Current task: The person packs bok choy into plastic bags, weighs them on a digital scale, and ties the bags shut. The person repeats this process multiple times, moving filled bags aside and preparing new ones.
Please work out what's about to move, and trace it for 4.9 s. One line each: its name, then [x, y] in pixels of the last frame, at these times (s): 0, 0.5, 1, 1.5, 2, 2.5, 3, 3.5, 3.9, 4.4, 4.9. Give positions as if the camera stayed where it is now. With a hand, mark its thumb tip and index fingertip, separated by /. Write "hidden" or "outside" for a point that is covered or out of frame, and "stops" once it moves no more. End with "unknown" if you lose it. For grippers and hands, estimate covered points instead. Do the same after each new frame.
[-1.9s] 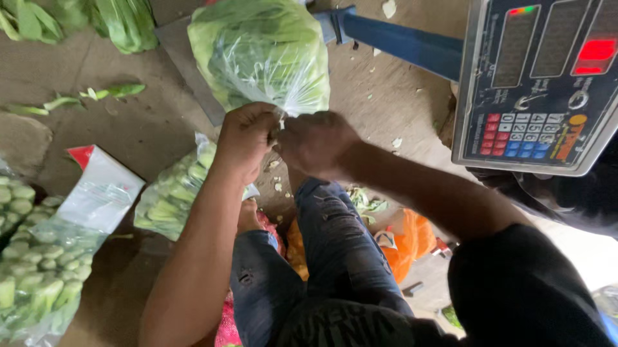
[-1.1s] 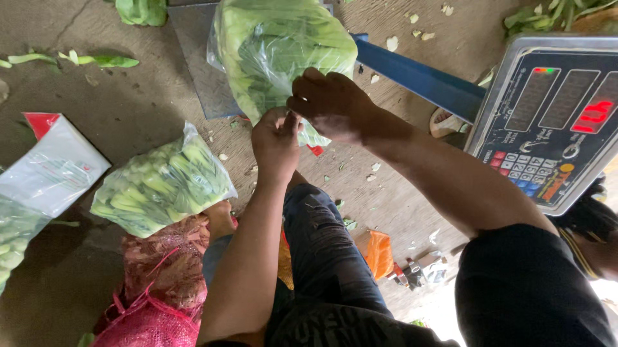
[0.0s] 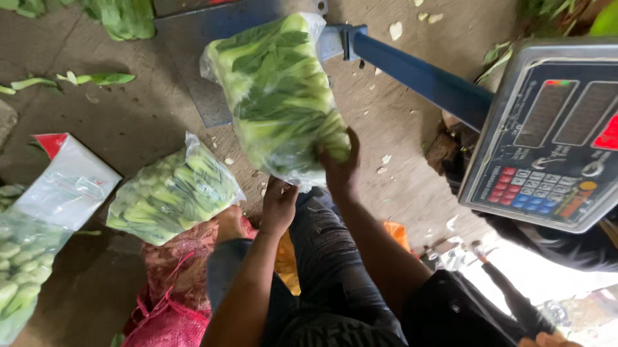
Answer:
clear plastic bag of bok choy: [276, 98] [322, 75] [334, 152] [328, 181] [320, 177] [322, 196] [313, 207] [320, 219] [342, 183] [350, 200] [333, 187]
left hand: [304, 182]/[299, 183] [324, 73]/[348, 69] [331, 149]/[339, 141] [324, 227]/[318, 226] [285, 185]/[282, 171] [287, 204]/[292, 194] [286, 211]/[285, 203] [294, 250]/[294, 250] [308, 199]/[306, 190] [353, 234]/[335, 219] [284, 217]/[289, 201]
right hand: [327, 145]/[356, 123] [363, 149]/[390, 128] [368, 194]/[390, 180] [368, 211]/[380, 199] [382, 211]/[387, 198] [378, 230]/[380, 218] [361, 244]/[363, 233] [363, 246]/[372, 234] [392, 216]/[398, 205] [385, 235]/[394, 217] [365, 189]/[365, 169]

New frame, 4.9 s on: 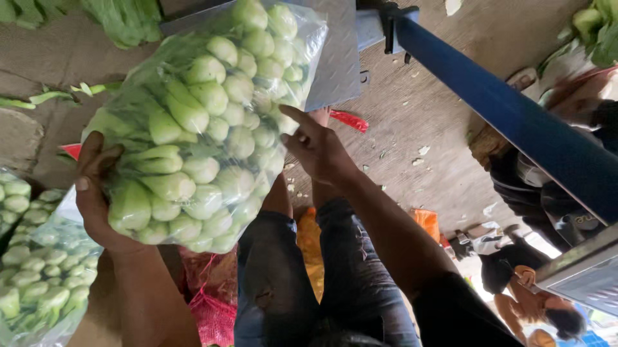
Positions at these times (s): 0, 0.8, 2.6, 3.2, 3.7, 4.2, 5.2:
clear plastic bag of bok choy: [203, 130] outside outside outside outside [39, 302] [59, 298]
clear plastic bag of bok choy: [157, 220] [157, 220] [157, 220] [157, 220] [157, 220] [157, 220] [131, 210]
left hand: [71, 187]/[101, 155] outside unknown
right hand: [277, 137]/[277, 101] [66, 85]/[44, 3] outside [206, 159]/[207, 151] [99, 296]/[93, 279] [48, 290]/[46, 266] [121, 209]/[134, 192]

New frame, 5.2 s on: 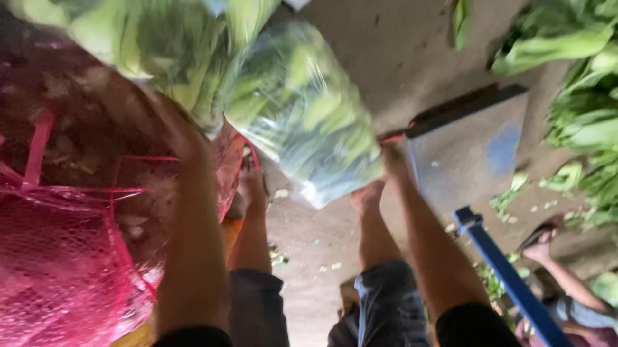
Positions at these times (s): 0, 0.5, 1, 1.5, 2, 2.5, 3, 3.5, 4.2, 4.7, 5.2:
clear plastic bag of bok choy: [154, 43] [272, 5] [272, 5] [272, 5] [272, 5] [272, 5] [272, 5] hidden hidden hidden hidden
clear plastic bag of bok choy: [304, 116] [337, 137] [378, 204] outside [94, 30] hidden hidden hidden hidden hidden hidden
clear plastic bag of bok choy: outside outside outside outside outside outside outside [448, 147] [539, 260] [537, 288] [588, 337]
left hand: [174, 103]/[153, 90] [262, 198]/[264, 191] [276, 182]/[261, 162] [74, 4]/outside [145, 110]/[44, 67] unknown
right hand: [359, 142]/[362, 141] [387, 59]/[379, 59] [444, 188]/[435, 174] [220, 100]/[246, 81] [429, 146]/[443, 129] outside [255, 74]/[262, 65] outside [453, 287]/[447, 275] [482, 325]/[478, 316] outside

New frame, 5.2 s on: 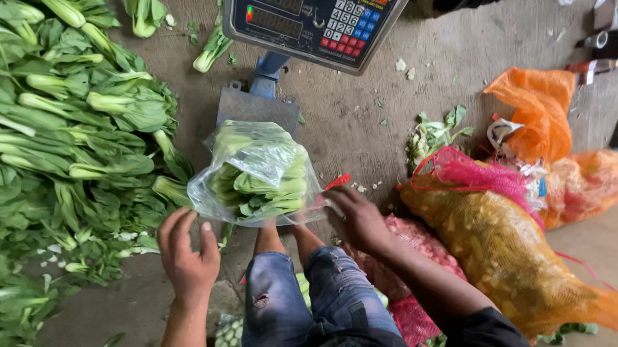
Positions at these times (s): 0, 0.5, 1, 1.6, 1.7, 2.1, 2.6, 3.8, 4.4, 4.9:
clear plastic bag of bok choy: [259, 173] [238, 162] [235, 159] [236, 159] [232, 160] [233, 172] [228, 179] [234, 177] [219, 184] [217, 162]
left hand: [209, 222]/[189, 207] [163, 200]/[141, 185] [260, 224]/[259, 195] [226, 206]/[219, 185] [215, 211]/[212, 192] [236, 244]/[233, 235] [218, 271]/[212, 262] [191, 241]/[197, 248] [225, 171]/[229, 176] [209, 160]/[201, 159]
right hand: [325, 215]/[321, 195] [253, 190]/[240, 168] [262, 172]/[268, 135] [256, 113]/[250, 105] [254, 113]/[251, 107] [261, 116]/[266, 114] [268, 123]/[270, 121] [299, 167]/[293, 168] [228, 195]/[225, 192] [213, 141]/[203, 131]

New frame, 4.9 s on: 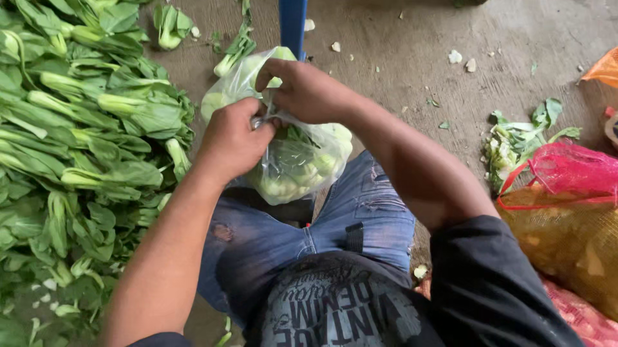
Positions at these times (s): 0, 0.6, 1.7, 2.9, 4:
clear plastic bag of bok choy: [280, 130] [274, 131] [236, 151] [196, 167] [216, 162]
left hand: [271, 120]/[261, 121] [258, 112]/[266, 114] [209, 146]/[207, 147] [184, 146]/[191, 151] [204, 146]/[209, 148]
right hand: [277, 96]/[265, 87] [284, 120]/[265, 90] [272, 155]/[282, 156] [184, 153]/[159, 126] [213, 158]/[213, 147]

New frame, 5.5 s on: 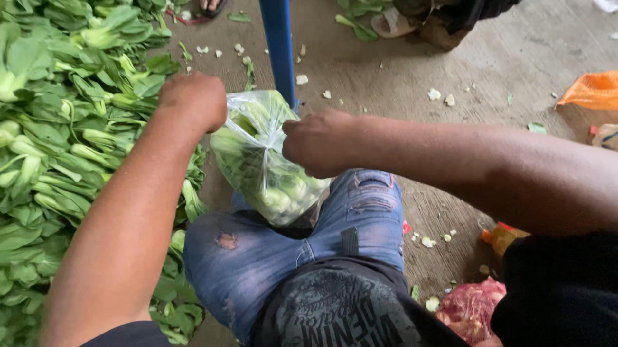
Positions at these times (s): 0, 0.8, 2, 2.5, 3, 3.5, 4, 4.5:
clear plastic bag of bok choy: [268, 156] [298, 161] [303, 165] [305, 165] [305, 165] [321, 172] [309, 164] [315, 159]
left hand: [208, 108]/[208, 101] [285, 131]/[290, 132] [281, 149]/[288, 152] [284, 156]/[292, 155] [278, 151]/[279, 153] [307, 162]/[309, 168] [304, 160]/[303, 156] [301, 147]/[303, 156]
right hand: [313, 165]/[306, 154] [288, 159]/[295, 156] [308, 152]/[288, 126] [297, 164]/[305, 163] [326, 178]/[332, 176] [323, 201]/[330, 197] [302, 159]/[305, 154] [311, 160]/[301, 147]

